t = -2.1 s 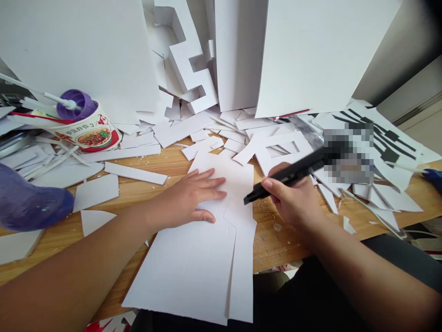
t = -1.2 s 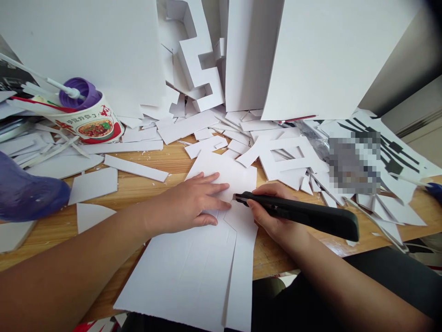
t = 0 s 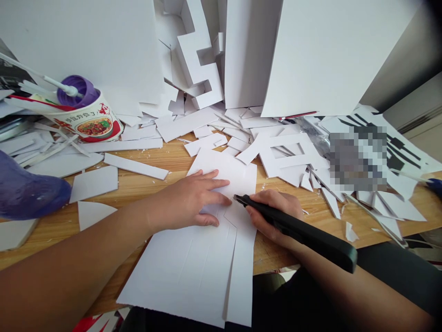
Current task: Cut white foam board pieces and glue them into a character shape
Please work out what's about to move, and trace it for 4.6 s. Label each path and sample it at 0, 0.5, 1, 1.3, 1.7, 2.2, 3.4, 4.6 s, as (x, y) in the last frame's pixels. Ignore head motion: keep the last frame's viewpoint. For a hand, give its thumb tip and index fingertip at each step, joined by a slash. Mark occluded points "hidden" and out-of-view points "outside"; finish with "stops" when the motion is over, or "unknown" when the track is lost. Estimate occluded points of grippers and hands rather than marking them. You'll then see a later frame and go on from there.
black utility knife: (297, 230) (306, 225) (353, 180) (301, 166) (264, 158) (260, 159) (258, 154) (260, 135)
scored white foam board sheet: (195, 243) (195, 243) (195, 243) (194, 243) (196, 243) hidden (197, 242) (203, 237)
right hand: (249, 207)/(253, 210) (256, 210)/(259, 209) (292, 178)/(297, 169) (266, 182)/(265, 179) (241, 179)/(248, 180) (237, 179)/(246, 180) (236, 171)/(246, 172) (240, 152)/(249, 151)

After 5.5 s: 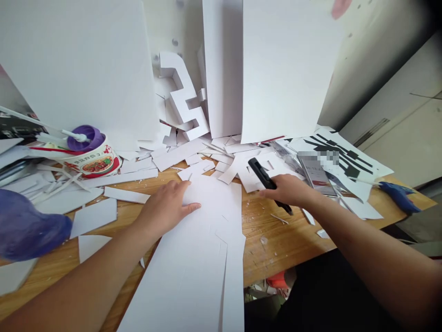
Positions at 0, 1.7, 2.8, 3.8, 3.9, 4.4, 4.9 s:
black utility knife: (269, 184) (323, 184) stops
scored white foam board sheet: (195, 249) (196, 218) (203, 213) (232, 214) (229, 214) (190, 186) (176, 185)
white foam strip with a side tab: hidden (250, 206) (255, 207) (269, 211) (271, 213) (280, 198) (272, 191)
left hand: (199, 201)/(191, 185) (173, 196)/(187, 177) (186, 195)/(195, 179) (222, 182)/(221, 180) (225, 181)/(227, 183) (182, 161)/(180, 166) (237, 199)/(233, 181)
right hand: (258, 191)/(274, 193) (246, 203)/(230, 189) (254, 200)/(240, 190) (263, 177)/(244, 187) (269, 178)/(241, 191) (275, 181)/(267, 190) (277, 188)/(261, 176)

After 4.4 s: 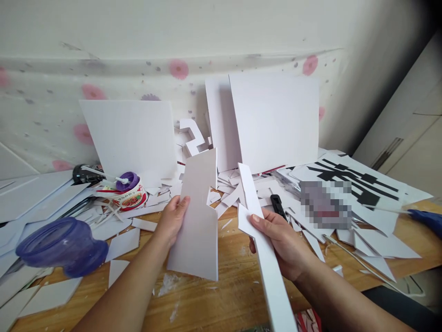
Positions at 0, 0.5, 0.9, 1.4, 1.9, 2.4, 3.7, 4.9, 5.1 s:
black utility knife: (278, 206) (278, 206) (278, 206) (278, 225) (263, 220) (253, 217) (250, 222) stops
scored white foam board sheet: (197, 217) (184, 216) stops
white foam strip with a side tab: (258, 228) (256, 222) (232, 209) (224, 206) (224, 206) (227, 211) stops
left hand: (191, 196)/(191, 200) (227, 228)/(230, 213) (230, 221)/(235, 225) (219, 214)/(228, 214) (230, 222)/(223, 207) (231, 225)/(229, 213) stops
right hand: (250, 214)/(251, 221) (255, 219)/(249, 208) (261, 206)/(254, 198) (286, 220)/(272, 218) (265, 232)/(263, 223) (258, 224)/(252, 207) (253, 230)/(247, 210) (251, 228)/(244, 225) (252, 228)/(248, 232)

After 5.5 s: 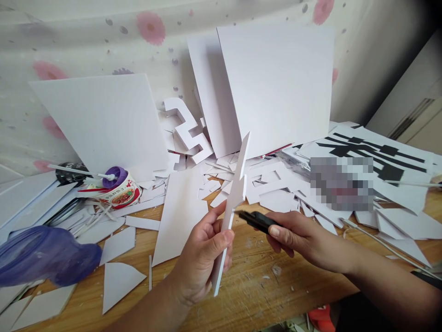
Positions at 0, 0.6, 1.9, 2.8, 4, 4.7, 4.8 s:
black utility knife: (262, 223) (263, 215) (288, 211) (287, 212) (288, 211) (313, 204) (302, 202)
white foam strip with a side tab: (233, 205) (230, 206) (248, 191) (256, 208) (255, 207) (238, 195) (242, 194)
left hand: (235, 228)/(231, 203) (234, 226)/(233, 209) (247, 237)/(229, 201) (227, 228)/(230, 202) (230, 229)/(229, 202) (227, 224)/(220, 200) (226, 223)/(220, 198)
right hand: (264, 230)/(275, 250) (262, 220)/(259, 226) (264, 215)/(266, 214) (261, 218)/(269, 227) (260, 211)/(267, 215) (276, 207)/(281, 212) (273, 211)/(279, 214)

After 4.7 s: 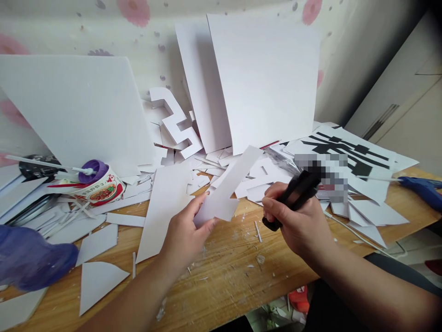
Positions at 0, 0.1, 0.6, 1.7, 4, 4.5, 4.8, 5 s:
black utility knife: (293, 196) (284, 195) (268, 202) (268, 205) hidden hidden hidden hidden
white foam strip with a side tab: (225, 190) (229, 189) (241, 198) (234, 193) (201, 208) (200, 202) (197, 201) (191, 198)
left hand: (214, 219)/(208, 195) (213, 218)/(208, 193) (216, 221)/(216, 196) (219, 221)/(213, 196) (210, 208)/(209, 214) (210, 208)/(210, 208) (205, 203)/(206, 209) (201, 201)/(199, 206)
right hand: (260, 200)/(265, 205) (257, 204)/(263, 207) (246, 212)/(248, 217) (244, 207)/(247, 211) unknown

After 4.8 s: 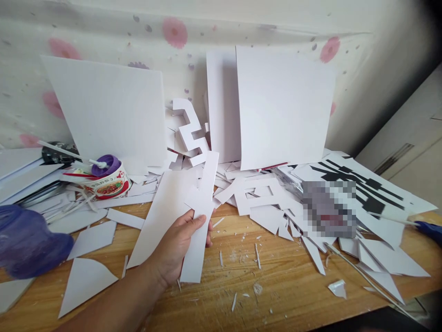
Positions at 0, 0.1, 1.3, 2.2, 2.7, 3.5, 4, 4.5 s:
branching white foam character piece: (249, 193) (249, 193) (245, 218) (233, 250) (229, 252) stops
left hand: (209, 216)/(209, 222) (205, 212)/(202, 217) (206, 217)/(202, 218) (210, 233)/(207, 234) (210, 236)/(207, 237) stops

